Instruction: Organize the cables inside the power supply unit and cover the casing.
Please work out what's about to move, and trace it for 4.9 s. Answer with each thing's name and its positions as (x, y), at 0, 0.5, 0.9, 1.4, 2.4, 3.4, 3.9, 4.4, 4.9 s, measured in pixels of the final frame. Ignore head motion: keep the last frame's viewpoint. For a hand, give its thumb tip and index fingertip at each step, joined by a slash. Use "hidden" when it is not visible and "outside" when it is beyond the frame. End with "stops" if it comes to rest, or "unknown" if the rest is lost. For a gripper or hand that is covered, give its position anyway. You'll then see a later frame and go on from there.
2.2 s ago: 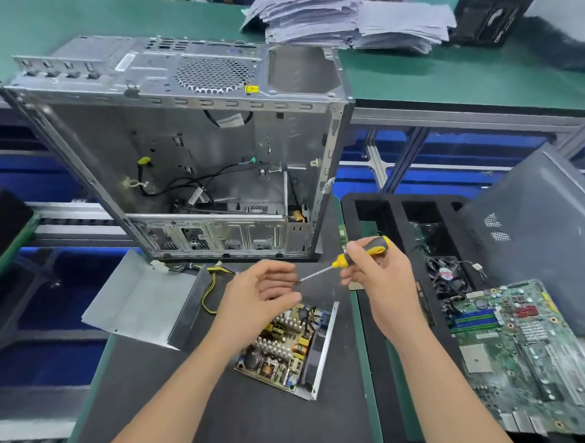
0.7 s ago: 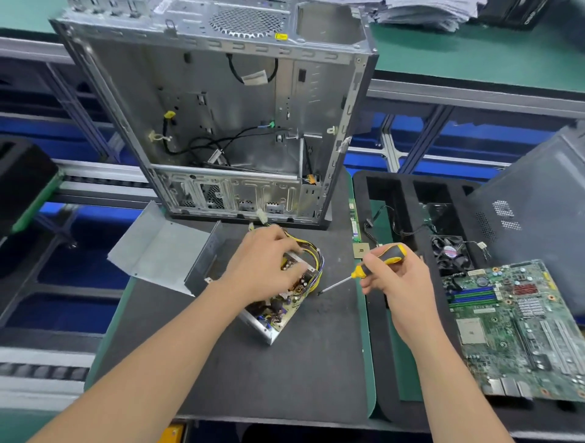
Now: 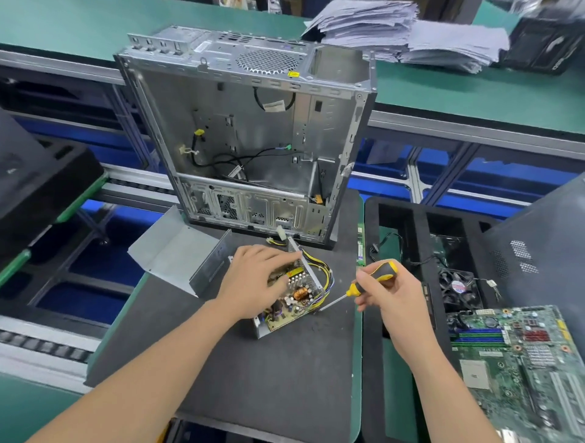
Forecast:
yellow and black screwdriver: (361, 287) (328, 284) (308, 286) (296, 293) (279, 290) (275, 281) (275, 280) (273, 285) (278, 291)
open power supply unit: (285, 292) (284, 284) (280, 284) stops
left hand: (285, 275)/(299, 253) (258, 270)/(266, 247) (273, 329)/(244, 265) (274, 321)/(245, 263) (270, 314)/(244, 261) stops
right hand: (360, 274)/(364, 276) (317, 278)/(324, 281) (290, 290)/(295, 290) (282, 296)/(283, 296) (275, 300)/(267, 293) (252, 283)/(277, 281) (264, 282)/(282, 283) (262, 291)/(272, 286) (278, 299)/(270, 296)

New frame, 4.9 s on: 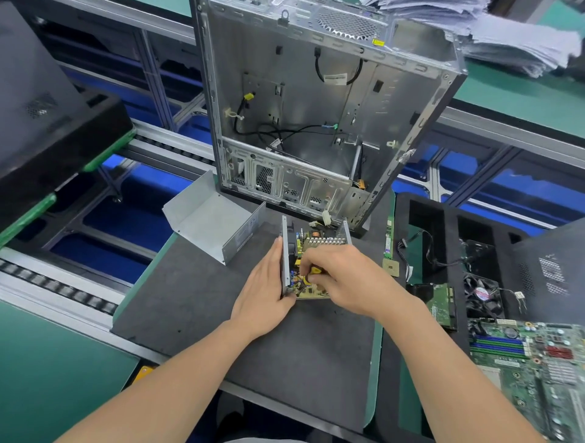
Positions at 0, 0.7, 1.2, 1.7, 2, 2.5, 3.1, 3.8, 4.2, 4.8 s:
right hand: (314, 277)/(306, 274) (314, 276)/(307, 277) (301, 261)/(320, 265) (300, 267)/(315, 265) (306, 276)/(310, 270) (295, 259)/(319, 264) (289, 268)/(313, 265) (288, 274)/(308, 264) (292, 273)/(304, 265) (302, 279)/(302, 271)

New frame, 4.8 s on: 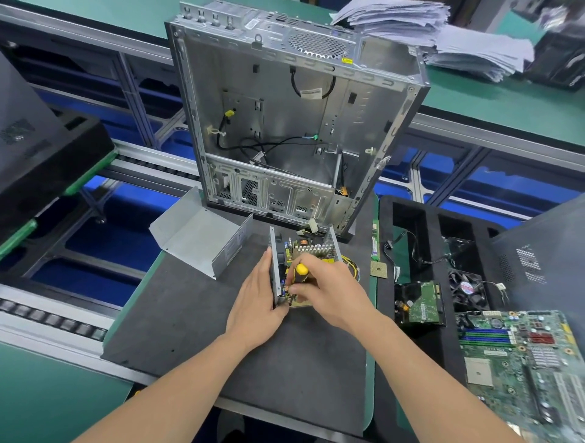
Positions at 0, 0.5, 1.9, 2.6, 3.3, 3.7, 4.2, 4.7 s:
yellow and black screwdriver: (301, 272) (338, 271) (432, 327) stops
left hand: (288, 302)/(269, 249) (288, 300)/(278, 253) (393, 357)/(391, 354) (391, 354)/(397, 357) (396, 368)/(394, 362) (387, 378)/(388, 379) (398, 376)/(396, 330) (401, 390)/(403, 357)
right hand: (293, 287)/(292, 280) (319, 281)/(328, 276) (437, 337)/(433, 325) stops

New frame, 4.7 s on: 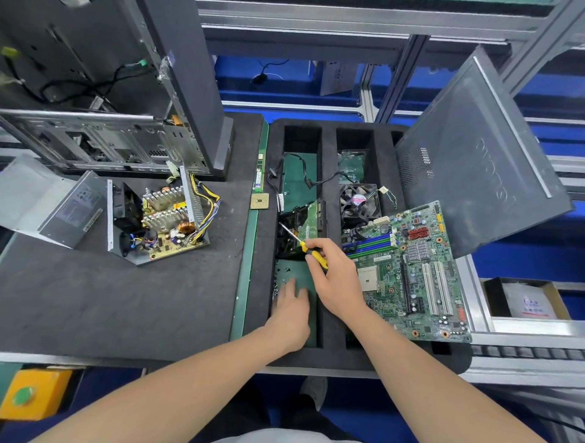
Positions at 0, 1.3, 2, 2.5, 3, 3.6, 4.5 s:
yellow and black screwdriver: (307, 249) (307, 248) (277, 212) (220, 214) (204, 214) (211, 215) (204, 215)
left hand: (295, 312)/(301, 281) (290, 302)/(289, 288) (239, 224)/(242, 222) (171, 211)/(178, 209) (160, 213)/(171, 209) (166, 217)/(174, 214) (173, 222)/(178, 216)
right hand: (312, 256)/(307, 245) (311, 256)/(307, 245) (282, 217)/(278, 212) (232, 213)/(223, 212) (215, 214)/(203, 211) (222, 213)/(210, 212) (208, 216)/(200, 211)

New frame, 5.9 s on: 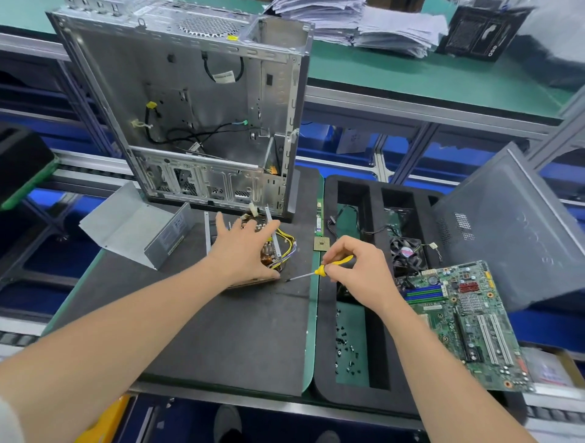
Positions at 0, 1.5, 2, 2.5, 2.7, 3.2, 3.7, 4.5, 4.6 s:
yellow and black screwdriver: (324, 269) (328, 273) (330, 271) (334, 273) (331, 272) (323, 269) (322, 273) (300, 256) (295, 256)
yellow and black power supply cable bundle: (288, 245) (288, 245) (288, 245) (291, 240) (290, 241) (287, 244) (289, 243) (285, 236) (283, 234)
small screw: (288, 280) (290, 283) (295, 282) (299, 284) (295, 283) (287, 281) (286, 284) hidden hidden
left hand: (281, 278)/(276, 220) (282, 275)/(267, 220) (289, 266)/(269, 222) (283, 263)/(270, 219) (280, 262)/(275, 224) (273, 272)/(274, 238) (272, 273)/(277, 235) (284, 264)/(273, 232) (281, 265)/(271, 230)
right hand: (329, 272)/(327, 264) (332, 275)/(331, 267) (336, 272)/(334, 264) (341, 275)/(339, 267) (338, 274)/(335, 266) (330, 271)/(327, 264) (328, 275)/(327, 268) (300, 264)/(296, 254) (294, 264)/(290, 254)

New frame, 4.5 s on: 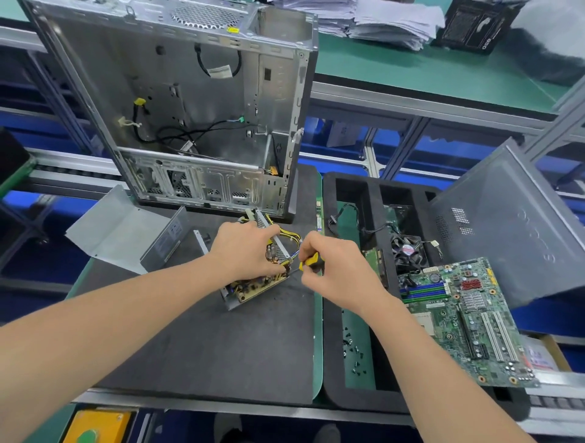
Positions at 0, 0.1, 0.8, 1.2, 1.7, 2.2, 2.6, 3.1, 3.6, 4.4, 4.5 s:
yellow and black screwdriver: (309, 262) (303, 262) (297, 260) (295, 258) (308, 265) (346, 280) (357, 282) (357, 285) (359, 286) (359, 278) (354, 276)
yellow and black power supply cable bundle: (289, 239) (287, 237) (287, 241) (285, 241) (293, 246) (301, 247) (301, 252) (301, 262) (315, 274) (268, 236) (238, 243)
small screw: hidden hidden hidden hidden hidden (322, 303) (334, 307) (335, 312) (337, 312) (335, 304) hidden
left hand: (289, 269)/(276, 234) (286, 269)/(273, 233) (281, 280)/(273, 228) (279, 282)/(274, 231) (274, 293)/(280, 217) (309, 271)/(294, 263) (288, 281)/(295, 276) (283, 304)/(295, 306) (329, 273)/(287, 251) (276, 270)/(268, 251) (254, 265)/(239, 244)
right hand: (308, 270)/(305, 260) (303, 270)/(299, 261) (299, 267)/(293, 259) (298, 266)/(292, 257) (309, 273)/(307, 265) (347, 289)/(349, 280) (355, 290)/(358, 283) (355, 292)/(359, 285) (356, 294)/(360, 285) (360, 284)/(364, 276) (353, 282)/(358, 275)

